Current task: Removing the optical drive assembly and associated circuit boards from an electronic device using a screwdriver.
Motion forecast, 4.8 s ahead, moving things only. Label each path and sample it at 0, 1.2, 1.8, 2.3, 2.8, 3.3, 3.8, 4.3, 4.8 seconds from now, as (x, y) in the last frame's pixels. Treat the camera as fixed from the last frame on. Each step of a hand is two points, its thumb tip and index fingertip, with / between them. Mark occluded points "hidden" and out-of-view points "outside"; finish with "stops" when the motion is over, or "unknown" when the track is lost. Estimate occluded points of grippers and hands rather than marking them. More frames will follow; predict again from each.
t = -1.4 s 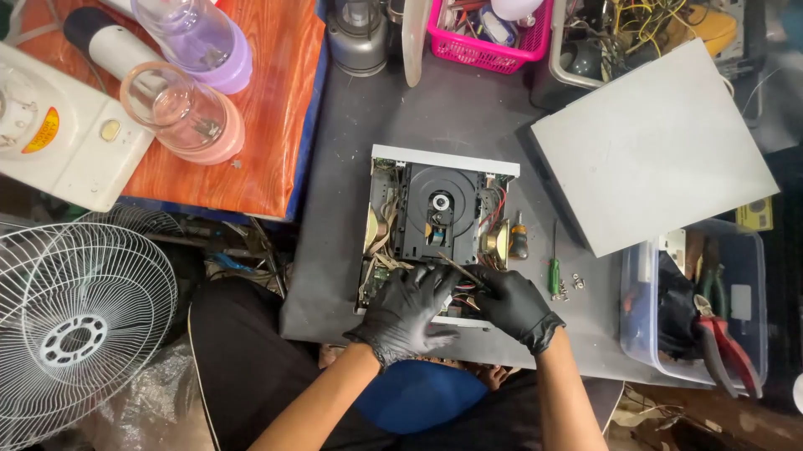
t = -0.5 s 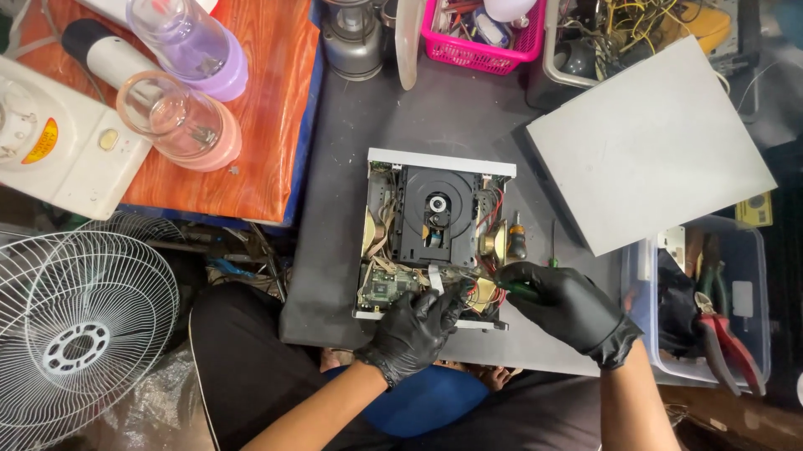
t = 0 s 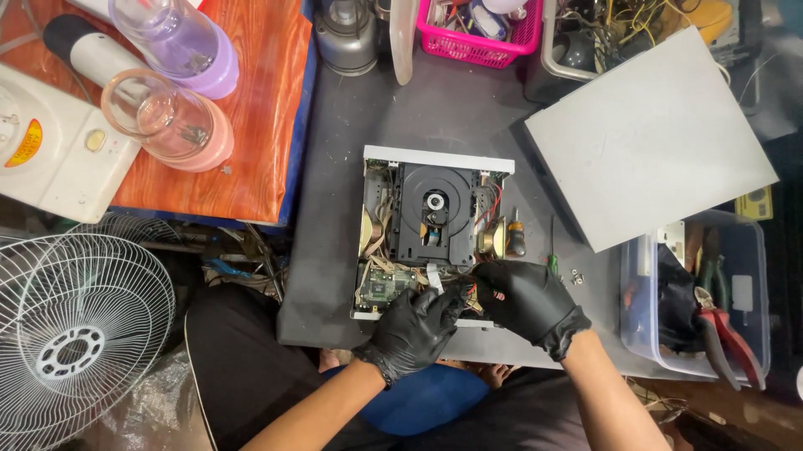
larger green-handled screwdriver: (483, 281) (452, 272) (462, 270) (458, 272) (457, 268) (448, 261) (458, 272) stops
left hand: (455, 327)/(463, 304) (453, 329)/(445, 316) (451, 319)/(441, 317) (448, 327)/(441, 318) (448, 325)/(438, 319) (450, 327)/(451, 317) (453, 331)/(446, 325) (451, 331)/(441, 327) (452, 329)/(448, 322)
right hand: (486, 287)/(477, 282) (447, 273)/(467, 273) (458, 269)/(482, 273) (459, 268)/(477, 270) (457, 266)/(470, 263) (464, 263)/(465, 267) (461, 273)/(468, 261) (473, 276)/(475, 262) (463, 271)/(478, 266)

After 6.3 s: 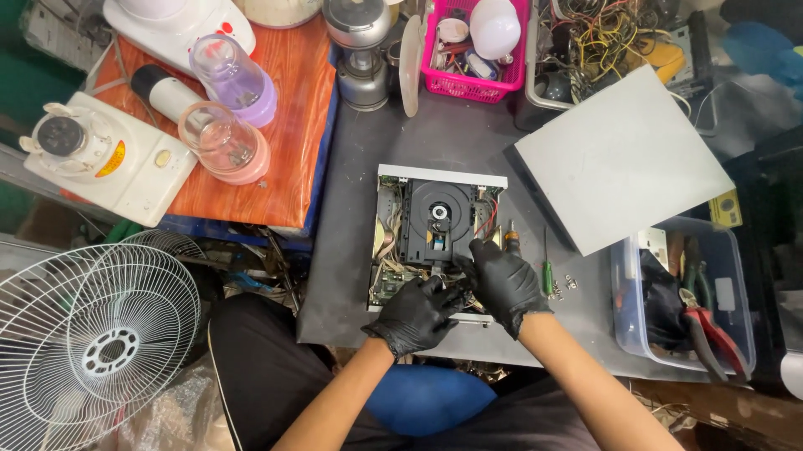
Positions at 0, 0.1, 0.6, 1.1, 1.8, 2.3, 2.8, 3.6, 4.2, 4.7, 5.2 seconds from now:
larger green-handled screwdriver: (465, 264) (463, 266) (464, 266) (466, 268) (462, 262) (461, 262) (461, 263) (471, 272) (515, 270) (539, 264) (517, 264)
right hand: (461, 265)/(470, 246) (463, 266)/(470, 253) (461, 266)/(466, 253) (465, 268)/(471, 257) (460, 269)/(462, 249) (461, 267)/(471, 254) (460, 263)/(462, 244) (468, 274)/(473, 264) (516, 269)/(519, 264) (543, 275)/(546, 271) (516, 276)/(519, 270)

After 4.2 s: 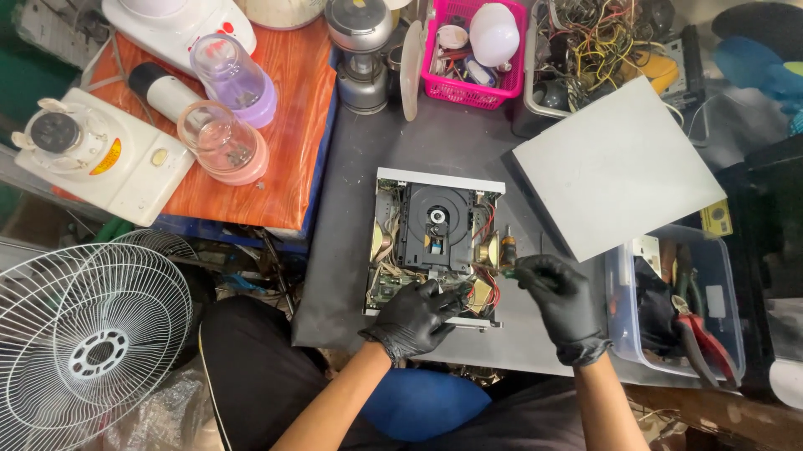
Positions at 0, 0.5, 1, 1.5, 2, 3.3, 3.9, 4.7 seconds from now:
larger green-handled screwdriver: (514, 273) (537, 268) (515, 268) stops
right hand: (515, 272)/(519, 268) (541, 279)/(544, 275) (514, 280)/(517, 273) (442, 275)/(439, 255) (441, 271)/(432, 256) (436, 280)/(434, 249) (445, 275)/(432, 247) (468, 284)/(468, 276)

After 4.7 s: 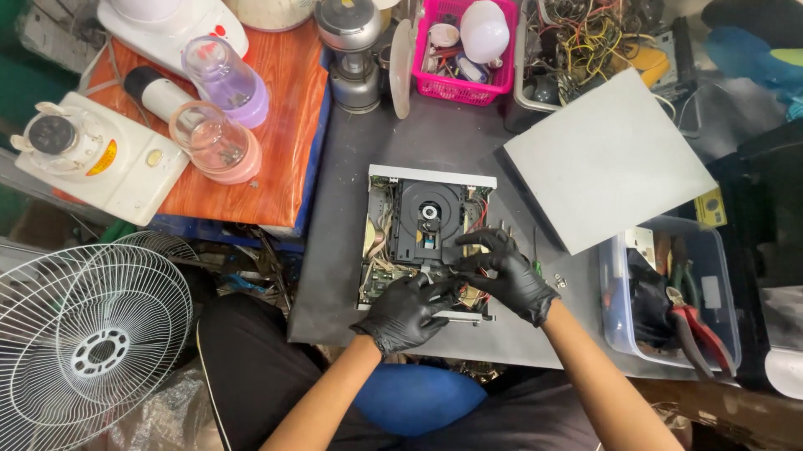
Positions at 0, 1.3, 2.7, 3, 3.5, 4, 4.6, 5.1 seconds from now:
left hand: (445, 320)/(443, 307) (525, 311)/(524, 290) (398, 319)/(387, 249) (400, 323)/(392, 251) (402, 290)/(400, 259) (391, 282)/(398, 270) (403, 251)/(386, 251) (399, 297)/(404, 252)
right hand: (456, 279)/(457, 271) (529, 299)/(536, 298) (410, 291)/(416, 275) (415, 287)/(417, 272) (419, 283)/(420, 273) (432, 290)/(429, 268) (442, 279)/(440, 268) (443, 269)/(438, 251)

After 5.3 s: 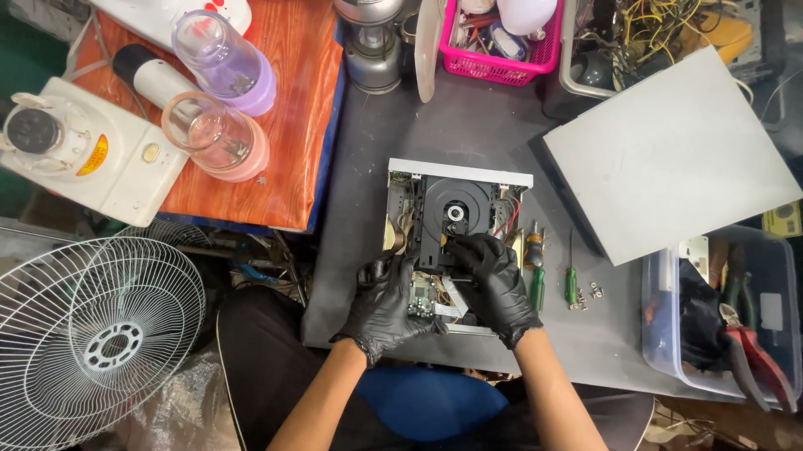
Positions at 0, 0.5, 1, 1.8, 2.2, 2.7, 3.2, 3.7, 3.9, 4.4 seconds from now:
left hand: (418, 312)/(417, 250) (422, 337)/(421, 276) (430, 323)/(427, 273) (440, 322)/(420, 266) (424, 339)/(415, 267) (428, 317)/(435, 279) (427, 325)/(429, 286) (432, 332)/(438, 281) (438, 337)/(442, 283) (439, 337)/(444, 281)
right hand: (453, 273)/(447, 250) (451, 274)/(445, 251) (454, 275)/(445, 253) (459, 295)/(438, 282) (456, 298)/(442, 282) (449, 304)/(435, 288) (454, 304)/(442, 292) (540, 279)/(521, 252) (559, 281)/(545, 263) (588, 279)/(582, 261)

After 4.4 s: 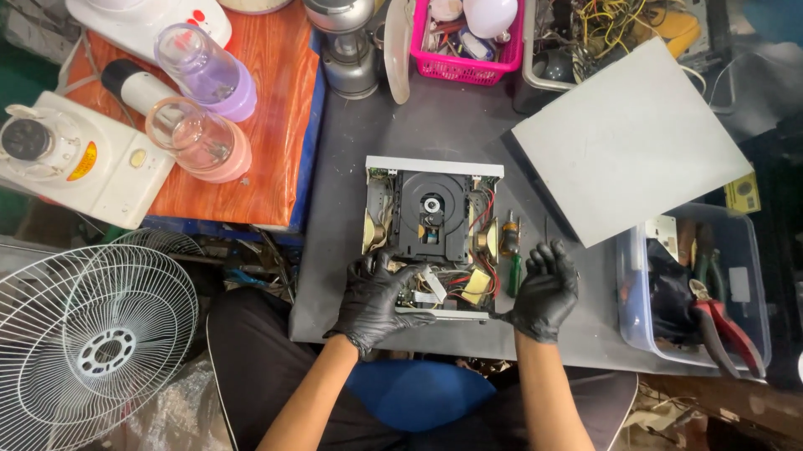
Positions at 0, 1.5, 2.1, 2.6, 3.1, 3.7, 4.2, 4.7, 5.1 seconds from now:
larger green-handled screwdriver: (516, 263) (515, 260) (425, 261) (432, 261) (433, 258) (476, 275) (468, 287) (465, 283) (450, 280)
left hand: (422, 324)/(424, 269) (418, 317)/(413, 269) (387, 308)/(373, 242) (390, 291)/(402, 266) (419, 323)/(416, 269) stops
right hand: (561, 261)/(556, 244) (516, 277)/(509, 276) (424, 276)/(417, 269) (428, 275)/(427, 267) (432, 271)/(428, 266) (479, 285)/(478, 268) (468, 288)/(463, 280) (458, 284)/(454, 274) (444, 286)/(444, 273)

